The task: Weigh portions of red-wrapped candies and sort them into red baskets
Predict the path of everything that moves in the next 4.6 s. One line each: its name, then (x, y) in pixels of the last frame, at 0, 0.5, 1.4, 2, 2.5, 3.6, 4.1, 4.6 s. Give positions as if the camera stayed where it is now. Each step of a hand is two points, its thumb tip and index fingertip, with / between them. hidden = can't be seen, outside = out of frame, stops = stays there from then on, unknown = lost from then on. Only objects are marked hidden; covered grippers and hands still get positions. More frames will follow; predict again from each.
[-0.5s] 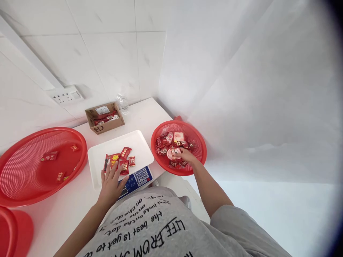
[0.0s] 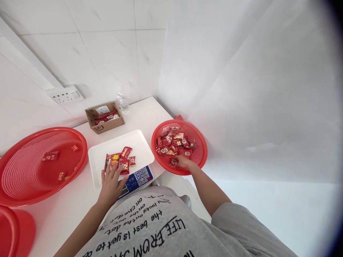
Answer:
red and white wrapped candy: hidden hidden (165, 151) (134, 154) (132, 155) hidden hidden hidden
left hand: (125, 175)/(123, 165) (123, 176)/(122, 166) (122, 179)/(121, 169) (116, 185)/(116, 175) (122, 178)/(121, 166) (134, 165)/(131, 153) (133, 158)/(128, 148) (133, 159)/(128, 149)

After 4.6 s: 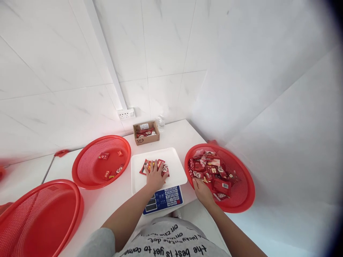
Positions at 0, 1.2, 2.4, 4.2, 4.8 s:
red plastic mesh basket: (102, 162) (102, 162) (102, 162) (28, 179) (13, 241)
red plastic mesh basket: (40, 220) (40, 220) (40, 220) (40, 220) (87, 199)
left hand: (167, 173)/(163, 163) (164, 171)/(160, 161) (153, 170)/(152, 160) (67, 180)/(52, 181) (123, 206)/(121, 186)

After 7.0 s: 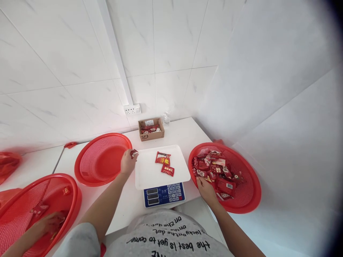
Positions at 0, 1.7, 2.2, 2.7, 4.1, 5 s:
portion of red-wrapped candies: (164, 163) (117, 161) stops
left hand: (136, 154)/(135, 152) (119, 164)/(113, 159) (140, 174)/(136, 164) (122, 160)/(108, 155) (210, 197)/(207, 198) (205, 190)/(204, 196)

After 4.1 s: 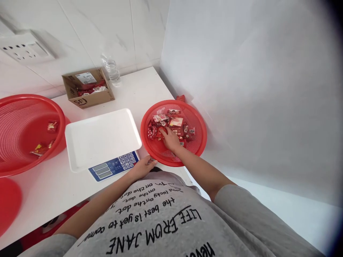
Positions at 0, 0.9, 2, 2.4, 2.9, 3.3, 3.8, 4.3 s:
handful of red and orange candy packets: hidden hidden hidden (158, 142) (157, 141) (167, 140) (139, 140) (92, 146)
left hand: (157, 162)/(157, 161) (154, 156)/(155, 160) (154, 156)/(153, 161) (154, 156)/(154, 160) (155, 156)/(154, 159) (146, 159)/(146, 156) (64, 157)/(70, 154) (77, 159)/(81, 155)
right hand: (165, 140)/(160, 129) (156, 149)/(151, 137) (146, 138)/(147, 131) (154, 142)/(149, 134) (151, 143)/(150, 134) (160, 139)/(160, 131) (128, 137)/(130, 128) (105, 137)/(111, 122)

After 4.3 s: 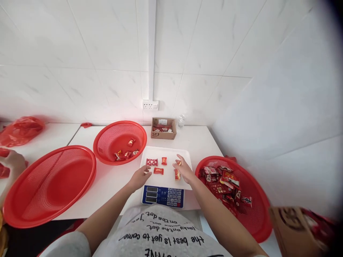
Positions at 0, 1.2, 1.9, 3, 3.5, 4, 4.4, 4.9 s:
left hand: (152, 172)/(152, 169) (167, 177)/(167, 162) (168, 172)/(171, 164) (164, 180)/(167, 169) (163, 173)/(162, 160) (168, 177)/(167, 161) (174, 175)/(173, 162) (153, 165)/(153, 154)
right hand: (173, 164)/(177, 154) (184, 172)/(182, 167) (207, 189)/(209, 185) (178, 168)/(176, 166) (169, 178)/(167, 167) (171, 176)/(170, 166) (187, 176)/(186, 169) (197, 180)/(199, 175)

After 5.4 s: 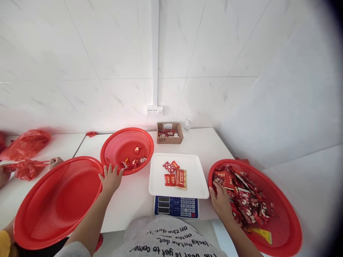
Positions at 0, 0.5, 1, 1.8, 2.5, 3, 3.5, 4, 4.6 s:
red plastic mesh basket: (60, 201) (60, 201) (60, 201) (60, 201) (60, 201) (116, 173) (124, 158) (131, 145) (133, 144)
red plastic mesh basket: (127, 151) (127, 151) (131, 142) (121, 145) (71, 154) (69, 158) stops
left hand: (122, 169)/(117, 165) (119, 175)/(117, 169) (128, 159)/(126, 157) (108, 172)/(114, 162) (93, 164)/(86, 162) (102, 178)/(90, 170) unknown

